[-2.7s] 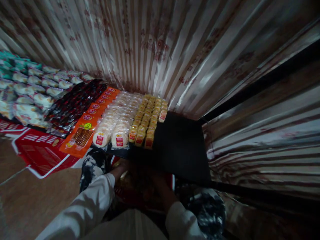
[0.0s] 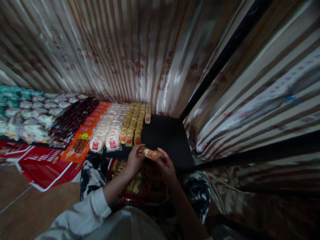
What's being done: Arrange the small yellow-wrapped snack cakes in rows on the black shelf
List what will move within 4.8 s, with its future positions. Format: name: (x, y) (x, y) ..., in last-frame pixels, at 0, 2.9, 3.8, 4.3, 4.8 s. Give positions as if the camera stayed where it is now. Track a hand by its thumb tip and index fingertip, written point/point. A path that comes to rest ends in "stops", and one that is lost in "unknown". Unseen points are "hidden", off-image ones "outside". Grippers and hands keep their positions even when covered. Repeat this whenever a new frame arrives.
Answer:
small yellow-wrapped snack cake: (152, 155) (146, 122) stops
right hand: (156, 156)/(157, 150) (152, 138)/(149, 132) (131, 181)/(127, 171) (135, 176)/(134, 171) (135, 174)/(136, 169)

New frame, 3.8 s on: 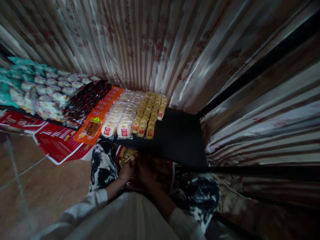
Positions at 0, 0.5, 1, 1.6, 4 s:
small yellow-wrapped snack cake: hidden hidden hidden (145, 156) (160, 117)
right hand: (138, 170)/(135, 159) (143, 166)/(141, 161) (143, 164)/(144, 159) (147, 161)/(148, 156) (164, 124)/(165, 119)

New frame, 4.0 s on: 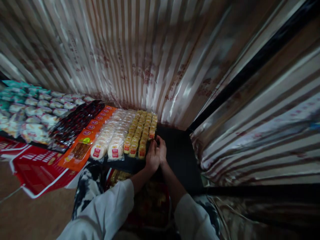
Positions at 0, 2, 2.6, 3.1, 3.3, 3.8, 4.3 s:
small yellow-wrapped snack cake: hidden (127, 187) (137, 177) (152, 164) (156, 153) (152, 139) (152, 139)
right hand: (155, 143)/(156, 137) (134, 186)/(136, 178) (144, 184)/(145, 179) (152, 171)/(154, 163) (156, 157)/(158, 151) (152, 142)/(154, 138) (152, 142)/(155, 137)

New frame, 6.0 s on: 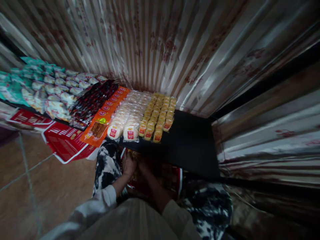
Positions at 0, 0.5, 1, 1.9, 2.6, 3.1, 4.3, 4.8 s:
small yellow-wrapped snack cake: hidden hidden hidden hidden (174, 136) (172, 129) (168, 130) (168, 130)
left hand: (133, 158)/(131, 151) (134, 160)/(133, 156) (136, 166)/(137, 163) (155, 165)/(161, 163) (172, 151)/(173, 142) (172, 144)/(168, 135) (164, 162)/(168, 154) (133, 169)/(135, 165)

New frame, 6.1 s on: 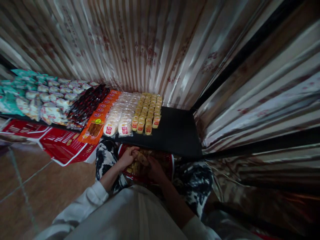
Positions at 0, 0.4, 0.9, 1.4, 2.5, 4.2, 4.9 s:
small yellow-wrapped snack cake: (141, 158) (146, 157) (144, 158) (143, 152) (158, 127) (156, 126) (156, 126)
left hand: (139, 153)/(140, 150) (142, 155)/(142, 154) (141, 155)/(140, 152) (138, 157)/(137, 149) (154, 144)/(157, 137) (134, 153)/(135, 149) (140, 156)/(143, 152)
right hand: (145, 160)/(144, 158) (151, 156)/(147, 155) (148, 161)/(145, 158) (149, 158)/(149, 152) (160, 129)/(161, 124) (140, 161)/(136, 155) unknown

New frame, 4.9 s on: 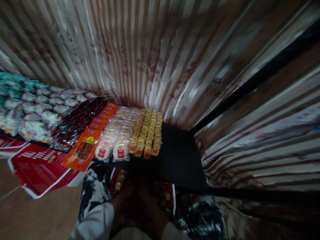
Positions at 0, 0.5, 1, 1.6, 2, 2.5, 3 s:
small yellow-wrapped snack cake: hidden hidden hidden (148, 178) (157, 173) (157, 157) (155, 154)
left hand: (135, 182)/(139, 177) (135, 181)/(137, 175) (138, 196)/(143, 190) (148, 184)/(147, 180) (148, 180)/(150, 170) (148, 170)/(153, 164) (143, 168)/(148, 164)

